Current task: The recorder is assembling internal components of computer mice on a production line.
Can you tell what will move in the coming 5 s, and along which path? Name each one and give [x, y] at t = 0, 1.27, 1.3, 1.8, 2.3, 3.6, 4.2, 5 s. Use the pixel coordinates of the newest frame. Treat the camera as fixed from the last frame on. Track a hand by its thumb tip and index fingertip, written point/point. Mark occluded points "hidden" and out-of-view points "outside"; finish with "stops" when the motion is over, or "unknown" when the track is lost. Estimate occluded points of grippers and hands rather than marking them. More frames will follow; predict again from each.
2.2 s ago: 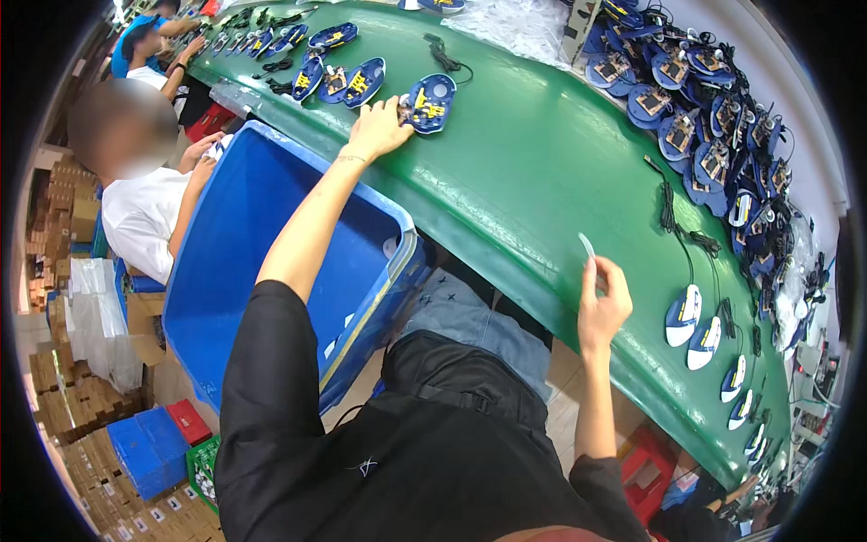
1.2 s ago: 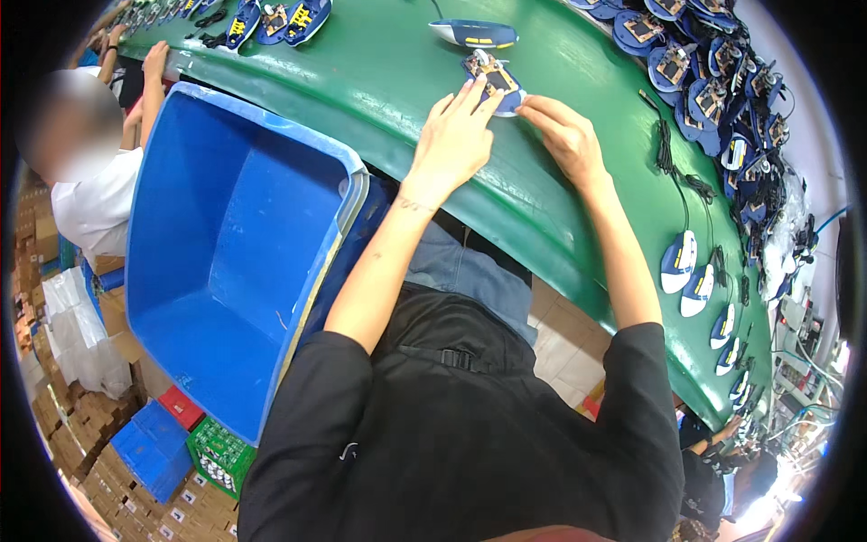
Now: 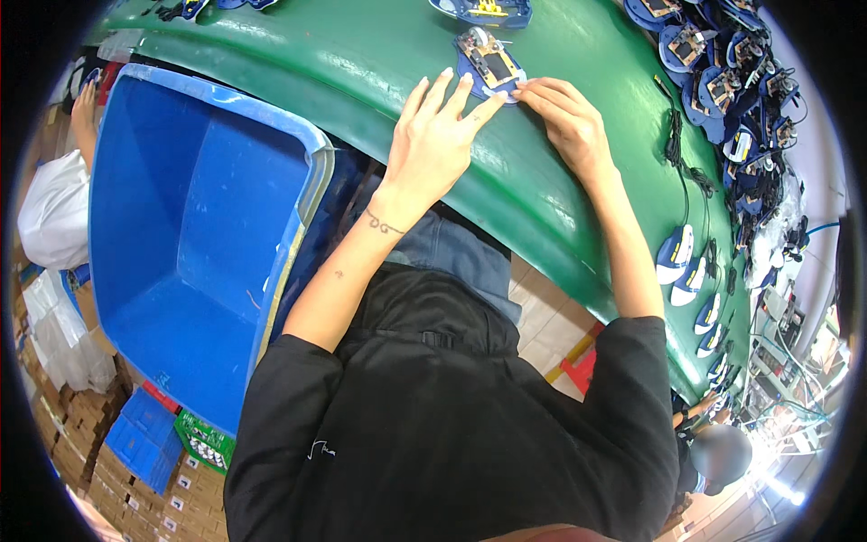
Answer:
blue mouse base with circuit board: [490, 65] [489, 90] [482, 91] [483, 91] [488, 93] [489, 101] [490, 106] [476, 111]
blue and white mouse top shell: [482, 9] [482, 9] [482, 9] [482, 9] [482, 9] [482, 9] [482, 9] [563, 41]
curved translucent plastic strip: [508, 98] [495, 130] [491, 130] [496, 133] [501, 133] [504, 137] [492, 146] [475, 159]
left hand: [462, 118]/[502, 94] [446, 128]/[470, 108] [436, 128]/[461, 111] [451, 136]/[483, 118] [471, 153]/[488, 121] [500, 130]/[505, 103] [485, 120]/[485, 98] [493, 92]/[488, 76]
right hand: [542, 109]/[524, 92] [528, 140]/[514, 127] [522, 146]/[509, 131] [524, 151]/[510, 129] [512, 145]/[526, 114] [518, 94]/[521, 88] [499, 137]/[500, 113] [568, 71]/[598, 40]

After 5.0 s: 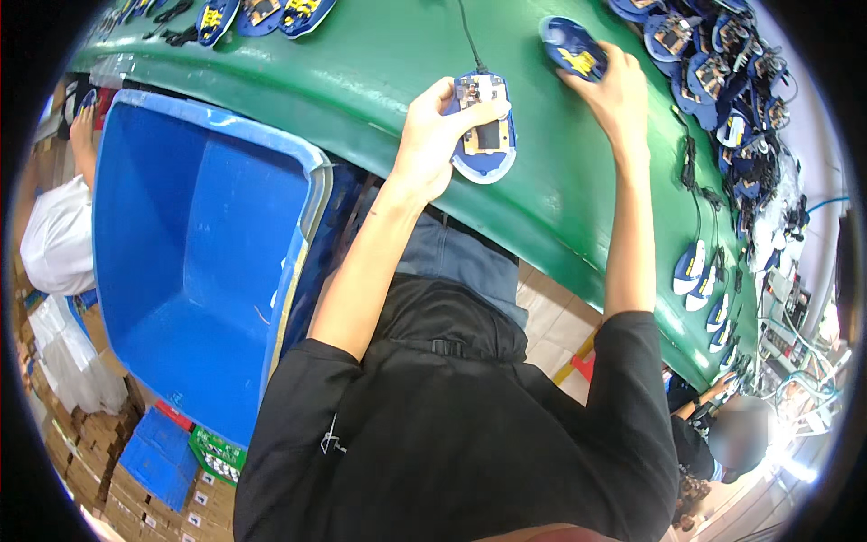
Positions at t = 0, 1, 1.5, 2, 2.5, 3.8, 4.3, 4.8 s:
blue mouse base with circuit board: [482, 126] [471, 140] [477, 144] [479, 144] [480, 144] [471, 137] [486, 140] [479, 132]
blue and white mouse top shell: [573, 49] [555, 60] [555, 60] [555, 60] [555, 60] [574, 202] [544, 165] [480, 135]
curved translucent plastic strip: [484, 178] [476, 191] [478, 196] [476, 195] [480, 195] [468, 187] [484, 188] hidden
left hand: [500, 106]/[492, 87] [487, 115]/[482, 103] [493, 123]/[485, 107] [498, 125]/[489, 114] [501, 127]/[490, 113] [481, 107]/[490, 99] [459, 91]/[494, 88] [463, 85]/[492, 76]
right hand: [572, 73]/[601, 39] [478, 81]/[483, 91] [473, 88]/[476, 69] [486, 91]/[479, 84] [480, 91]/[493, 74] [571, 215]/[592, 182] [533, 157]/[567, 114] [469, 153]/[499, 89]

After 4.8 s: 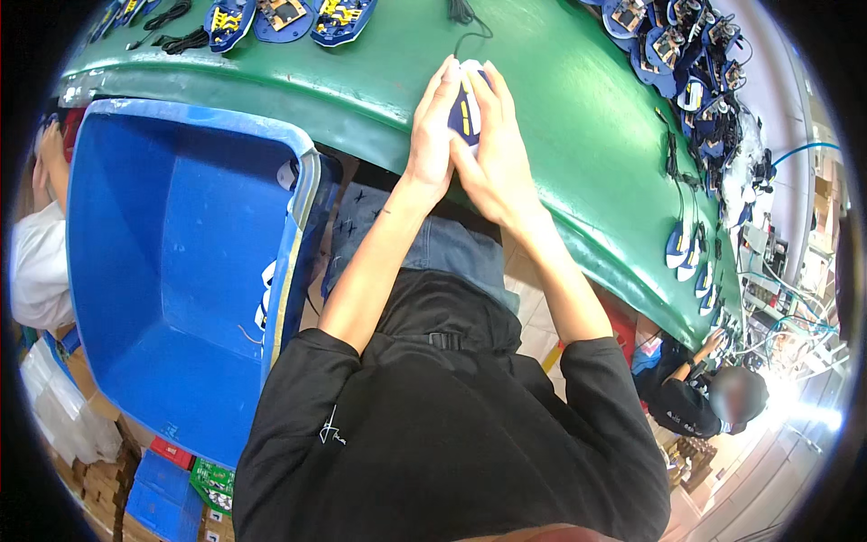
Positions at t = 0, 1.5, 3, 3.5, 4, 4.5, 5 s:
blue mouse base with circuit board: [458, 114] [496, 142] hidden hidden hidden hidden hidden
blue and white mouse top shell: [469, 106] [521, 119] [670, 194] stops
blue mouse base with circuit board: [283, 16] [283, 16] [283, 16] [317, 9] [349, 19] [422, 92] [422, 106]
blue and white mouse top shell: [343, 19] [343, 19] [343, 19] [343, 19] [343, 19] [434, 20] [486, 22]
left hand: [440, 70]/[466, 62] [473, 96]/[500, 94] [354, 63]/[346, 42] [340, 3]/[282, 15] [353, 8]/outside [402, 64]/[395, 39] [401, 70]/[425, 54]
right hand: [450, 134]/[474, 72] [512, 133]/[539, 104] [656, 182]/[668, 191] [711, 479]/[742, 497] [708, 473]/[736, 485] [424, 61]/[443, 16] [461, 101]/[464, 84]

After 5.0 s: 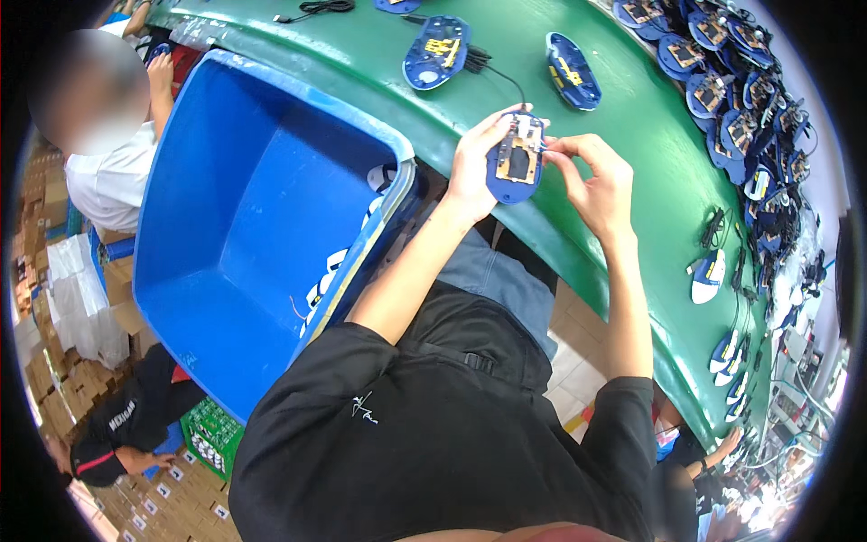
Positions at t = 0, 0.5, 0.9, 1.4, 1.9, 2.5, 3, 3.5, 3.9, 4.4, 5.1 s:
blue mouse base with circuit board: [516, 156] [513, 118] [479, 113] [490, 114] [478, 122] [502, 123] [509, 135] [544, 160] [575, 171] [586, 180] [560, 172]
bunch of curved translucent strips: hidden hidden hidden hidden hidden outside [525, 9] stops
left hand: [503, 117]/[527, 107] [534, 130]/[514, 96] [526, 135]/[508, 107] [545, 140]/[534, 109] [531, 141]/[517, 112] [547, 141]/[535, 109] [526, 139]/[532, 119] [525, 160]/[546, 131] [555, 170]/[540, 122] [568, 200]/[539, 123] [554, 201]/[524, 127]
right hand: [550, 158]/[555, 143] [511, 168]/[519, 148] outside outside outside outside outside [599, 20]/[594, 10] [589, 211]/[595, 202] [552, 234]/[565, 222] [573, 199]/[583, 185]

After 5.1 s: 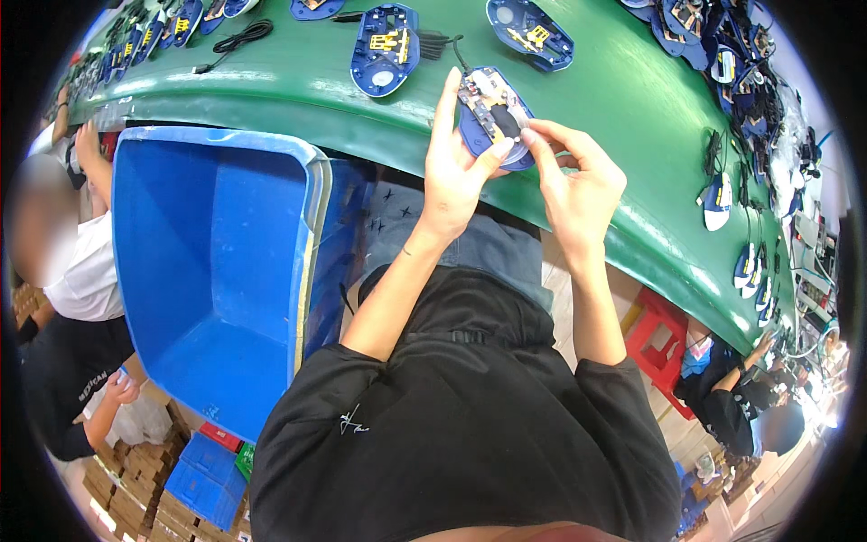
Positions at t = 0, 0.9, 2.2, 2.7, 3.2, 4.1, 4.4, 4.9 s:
blue mouse base with circuit board: [494, 118] [486, 108] [486, 91] [466, 89] [461, 115] [456, 123] [469, 111] [460, 108]
blue and white mouse top shell: [530, 31] [530, 31] [530, 31] [530, 31] [530, 31] [598, 129] [560, 103] [477, 88]
curved translucent plastic strip: [522, 164] [518, 155] [514, 131] [490, 140] [472, 164] [458, 169] [481, 160] hidden
left hand: [512, 146]/[455, 77] [517, 153]/[445, 65] [506, 130]/[441, 52] [484, 129]/[421, 53] [423, 68]/[467, 57] [433, 80]/[487, 77] [434, 68]/[489, 64] [433, 61]/[482, 48]
right hand: [532, 138]/[539, 119] [531, 141]/[548, 140] [524, 123]/[528, 109] [508, 120]/[512, 108] [493, 137]/[489, 135] [604, 147]/[606, 81] [544, 114]/[557, 75] [471, 94]/[485, 52]

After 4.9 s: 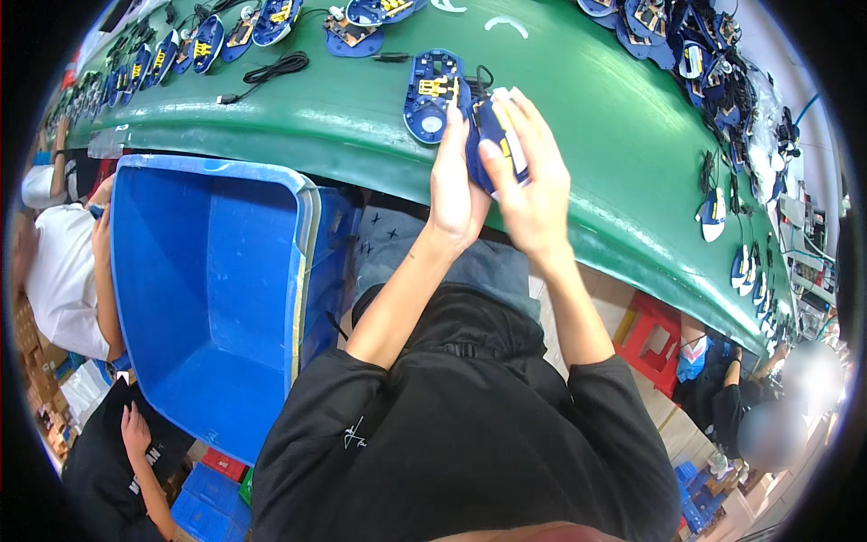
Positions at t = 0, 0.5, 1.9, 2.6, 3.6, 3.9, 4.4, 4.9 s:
blue and white mouse top shell: [501, 140] [500, 138] [685, 181] stops
blue and white mouse top shell: [435, 95] [435, 95] [518, 114] [503, 82] stops
curved translucent plastic strip: [508, 22] [508, 22] [508, 22] [508, 22] [454, 132] [441, 146] [446, 150] [431, 157]
blue mouse base with circuit board: [352, 35] [352, 35] [352, 35] [384, 67] [411, 111] [417, 110] [426, 113] [424, 118]
blue and white mouse top shell: [385, 9] [385, 9] [385, 9] outside outside hidden hidden hidden
left hand: [452, 108]/[496, 94] [493, 124]/[504, 106] [504, 103]/[489, 83] [400, 52]/[356, 37] [408, 111]/[397, 79] [423, 117]/[367, 78] [444, 142]/[387, 79] [430, 157]/[420, 101]
right hand: [491, 142]/[503, 100] [513, 163]/[533, 93] [497, 149]/[529, 89] [407, 9]/outside [473, 126]/[473, 113] [458, 133]/[465, 124] [462, 130]/[459, 127] [460, 145]/[456, 147]

